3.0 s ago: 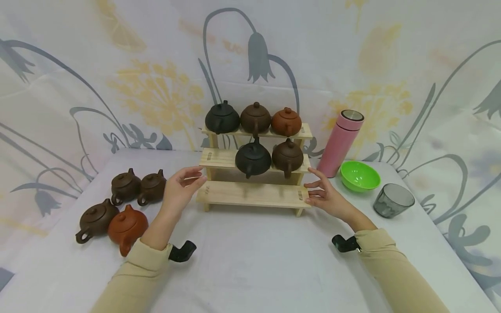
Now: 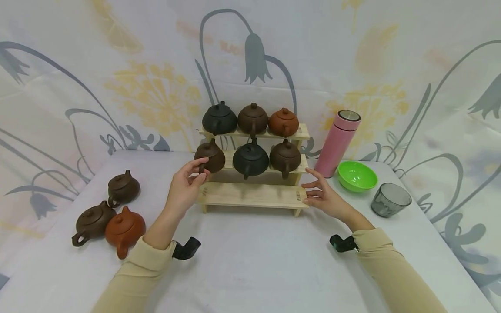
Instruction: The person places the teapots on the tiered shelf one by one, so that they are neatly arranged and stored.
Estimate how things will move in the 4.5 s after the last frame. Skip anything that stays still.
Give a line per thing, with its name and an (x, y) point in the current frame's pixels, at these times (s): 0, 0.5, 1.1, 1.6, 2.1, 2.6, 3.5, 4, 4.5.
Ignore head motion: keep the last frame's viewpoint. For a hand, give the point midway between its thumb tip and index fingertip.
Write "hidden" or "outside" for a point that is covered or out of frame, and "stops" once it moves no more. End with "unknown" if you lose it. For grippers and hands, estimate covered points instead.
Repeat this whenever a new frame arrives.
orange-red clay teapot: (125, 229) (125, 229) (125, 229) (125, 229) (125, 229) (123, 229) (161, 219) (204, 211) (246, 206)
left hand: (210, 167) (214, 164) (198, 172) (153, 197) (126, 224) (129, 243) (166, 232) (206, 227) (248, 224)

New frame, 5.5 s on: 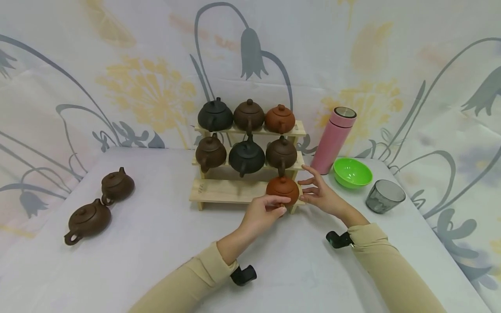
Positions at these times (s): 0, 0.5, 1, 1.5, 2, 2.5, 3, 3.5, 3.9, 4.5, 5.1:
flat dark brown clay teapot: (89, 219) (89, 219) (89, 219) (89, 219) (89, 219) (89, 219) (88, 220) (99, 222) (115, 215) (158, 207) (204, 202)
left hand: (289, 205) (296, 204) (254, 205) (181, 198) (120, 206) (84, 221) (84, 233) (106, 234) (120, 229) (160, 222) (205, 217)

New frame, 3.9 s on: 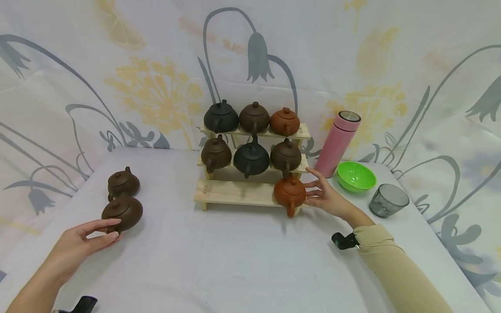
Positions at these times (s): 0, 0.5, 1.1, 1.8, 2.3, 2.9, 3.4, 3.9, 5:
flat dark brown clay teapot: (122, 213) (164, 206) (209, 202) (242, 194) (255, 190) stops
left hand: (126, 228) (165, 221) (209, 217) (245, 207) (262, 202) (253, 203) (203, 198) (151, 193) (120, 194)

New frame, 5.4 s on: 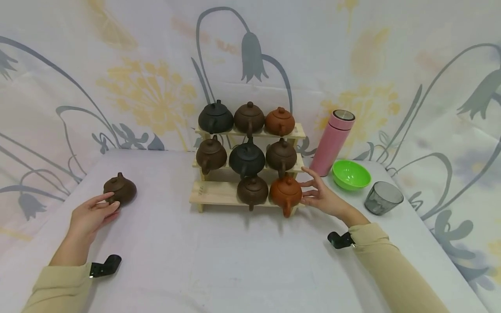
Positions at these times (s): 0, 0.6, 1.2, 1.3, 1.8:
dark brown clay teapot: (120, 190) (148, 192) (186, 199) (190, 198) hidden
left hand: (123, 199) (147, 203) (182, 211) (187, 210) unknown

